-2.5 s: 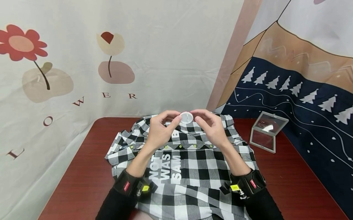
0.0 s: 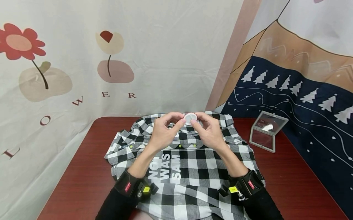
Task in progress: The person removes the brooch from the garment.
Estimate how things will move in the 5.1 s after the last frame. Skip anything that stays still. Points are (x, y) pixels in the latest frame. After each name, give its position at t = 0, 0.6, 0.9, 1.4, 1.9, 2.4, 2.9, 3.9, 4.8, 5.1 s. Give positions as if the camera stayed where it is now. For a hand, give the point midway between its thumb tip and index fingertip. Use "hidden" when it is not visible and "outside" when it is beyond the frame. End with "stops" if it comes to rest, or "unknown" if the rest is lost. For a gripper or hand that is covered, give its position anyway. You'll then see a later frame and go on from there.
round red and white brooch: (190, 119) (191, 118) (190, 118) (187, 118) (187, 119) (187, 123) (187, 123) (189, 120) (204, 128) (209, 129)
left hand: (186, 120) (187, 121) (186, 121) (184, 119) (183, 120) (185, 123) (186, 124) (185, 119) (189, 127) (196, 129)
right hand: (191, 120) (192, 120) (191, 120) (194, 117) (192, 120) (191, 123) (190, 124) (191, 122) (204, 130) (210, 132)

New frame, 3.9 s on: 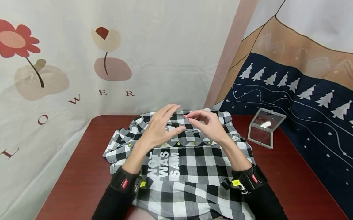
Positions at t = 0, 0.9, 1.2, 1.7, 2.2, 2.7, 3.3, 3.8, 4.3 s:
round red and white brooch: (187, 117) (202, 125) (208, 127) (220, 130) (233, 129) (247, 130) (260, 131) (262, 133) (261, 134)
left hand: (184, 117) (187, 125) (194, 127) (206, 131) (217, 135) (224, 139) (225, 140) stops
right hand: (190, 120) (203, 128) (209, 129) (221, 132) (235, 131) (248, 131) (262, 133) stops

